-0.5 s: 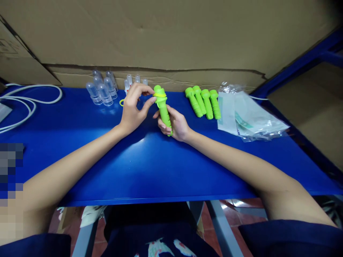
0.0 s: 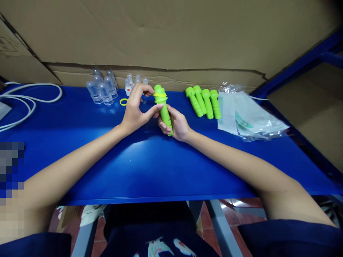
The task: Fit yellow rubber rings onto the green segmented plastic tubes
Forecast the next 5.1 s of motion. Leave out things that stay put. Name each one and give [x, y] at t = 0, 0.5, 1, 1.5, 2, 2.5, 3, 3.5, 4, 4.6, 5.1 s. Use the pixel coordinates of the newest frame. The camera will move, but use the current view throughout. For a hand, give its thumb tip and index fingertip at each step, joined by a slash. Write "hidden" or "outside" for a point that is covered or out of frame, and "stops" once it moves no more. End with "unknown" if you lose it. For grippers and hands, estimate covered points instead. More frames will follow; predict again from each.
left hand: [163, 112]/[154, 94] [167, 116]/[160, 104] [166, 116]/[157, 92] [166, 113]/[160, 97] [167, 115]/[164, 93] [166, 114]/[161, 92] [165, 116]/[161, 88] [165, 115]/[164, 96] [165, 114]/[162, 100] [160, 100]/[153, 103] [156, 99]/[154, 100]
right hand: [165, 98]/[156, 115] [166, 98]/[160, 115] [166, 97]/[160, 115] [167, 95]/[160, 116] [167, 97]/[158, 114] [167, 96]/[159, 114] [166, 98]/[156, 113] [168, 94]/[157, 113] [166, 95]/[157, 115] [163, 99]/[156, 117] [158, 106]/[163, 108]

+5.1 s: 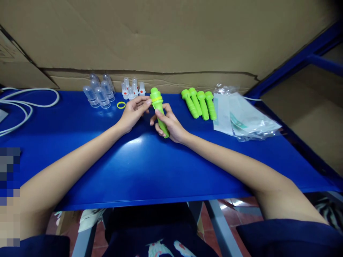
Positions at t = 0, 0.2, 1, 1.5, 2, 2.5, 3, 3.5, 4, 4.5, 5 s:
left hand: [152, 102]/[151, 103] [151, 102]/[149, 102] [157, 109]/[150, 100] stops
right hand: [154, 110]/[159, 111] [155, 107]/[156, 113] [158, 102]/[151, 115] [157, 102]/[152, 116] [153, 110]/[154, 116] [152, 110]/[153, 117] [153, 107]/[154, 110] [154, 105]/[154, 111] [155, 106]/[154, 111] [158, 104]/[157, 109] [158, 104]/[160, 108]

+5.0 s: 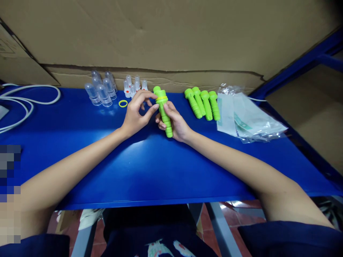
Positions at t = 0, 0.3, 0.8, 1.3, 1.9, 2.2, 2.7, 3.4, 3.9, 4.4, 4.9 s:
yellow rubber ring: [162, 99] [163, 98] [162, 98] [162, 99] [163, 97] [162, 98] [162, 99] [160, 101] [160, 100] [160, 103] [165, 108]
left hand: [159, 107]/[157, 99] [160, 108]/[158, 102] [158, 107]/[157, 99] [160, 107]/[158, 100] [160, 109]/[158, 99] [159, 108]/[156, 99] [158, 107]/[157, 100] [159, 105]/[153, 102] [159, 107]/[156, 102] [161, 109]/[159, 97] [160, 107]/[163, 101]
right hand: [161, 103]/[162, 107] [163, 102]/[162, 107] [162, 102]/[161, 107] [161, 101]/[162, 108] [163, 100]/[161, 106] [163, 101]/[161, 107] [163, 98]/[160, 107] [164, 97]/[156, 114] [164, 96]/[156, 116] [165, 96]/[146, 113] [169, 96]/[151, 115]

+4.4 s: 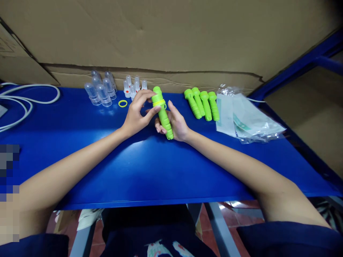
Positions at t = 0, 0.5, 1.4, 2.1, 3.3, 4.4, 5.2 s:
green segmented plastic tube: [164, 117] [168, 121] [170, 124] [163, 120] stops
yellow rubber ring: [159, 103] [164, 108] [165, 110] [156, 106] stops
left hand: [160, 109]/[158, 97] [160, 107]/[163, 102] [161, 109]/[160, 110] [155, 104]/[154, 105] [154, 102]/[154, 106] stops
right hand: [165, 97]/[145, 113] [169, 96]/[151, 115] [167, 96]/[150, 118] [156, 106]/[150, 119] [155, 111]/[154, 114] [156, 107]/[153, 118] [161, 100]/[155, 124]

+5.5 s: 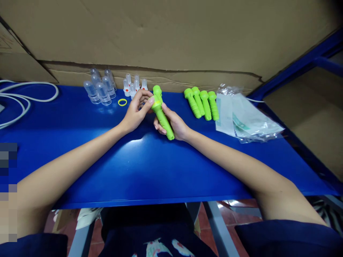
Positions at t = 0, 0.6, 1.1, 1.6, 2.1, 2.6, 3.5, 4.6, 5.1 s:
green segmented plastic tube: [163, 119] [163, 121] [161, 122] [160, 119] [157, 112] stops
yellow rubber ring: [156, 104] [157, 106] [153, 108] [153, 103] [151, 97] [148, 99] [151, 98] stops
left hand: [154, 100]/[154, 99] [158, 101]/[157, 101] [160, 102]/[154, 111] [158, 98]/[153, 108] [149, 93]/[146, 104] [150, 95]/[149, 104] [148, 98]/[146, 106] [155, 98]/[149, 106] [154, 97]/[150, 106]
right hand: [159, 99]/[152, 116] [156, 107]/[156, 112] [153, 112]/[153, 115] [154, 108]/[151, 117] [151, 114]/[148, 113] [150, 116]/[147, 114] [152, 115]/[148, 113] [151, 112]/[146, 112] [151, 111]/[146, 113]

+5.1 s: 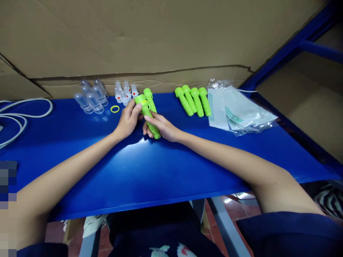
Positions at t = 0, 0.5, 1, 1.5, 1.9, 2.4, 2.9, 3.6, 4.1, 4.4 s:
green segmented plastic tube: [148, 117] [149, 117] [149, 118] [153, 120] [153, 125] [153, 122] [153, 120] [153, 121] [151, 119] [149, 119]
yellow rubber ring: [143, 104] [143, 104] [143, 104] [146, 107] [144, 113] [146, 109] [149, 105] [145, 107] [144, 106] hidden
left hand: [142, 103]/[142, 110] [142, 104]/[143, 111] [142, 104]/[142, 110] [143, 106]/[142, 115] [141, 103]/[149, 110] [142, 101]/[142, 107] [144, 106]/[143, 107] [146, 107]/[145, 111] [145, 104]/[144, 116] unknown
right hand: [141, 116]/[138, 118] [144, 111]/[139, 119] [147, 108]/[137, 120] [148, 104]/[139, 120] [142, 118]/[145, 118] [143, 117]/[152, 111] [150, 108]/[147, 114] [146, 108]/[146, 117] [146, 109]/[144, 119] [140, 120]/[143, 119]

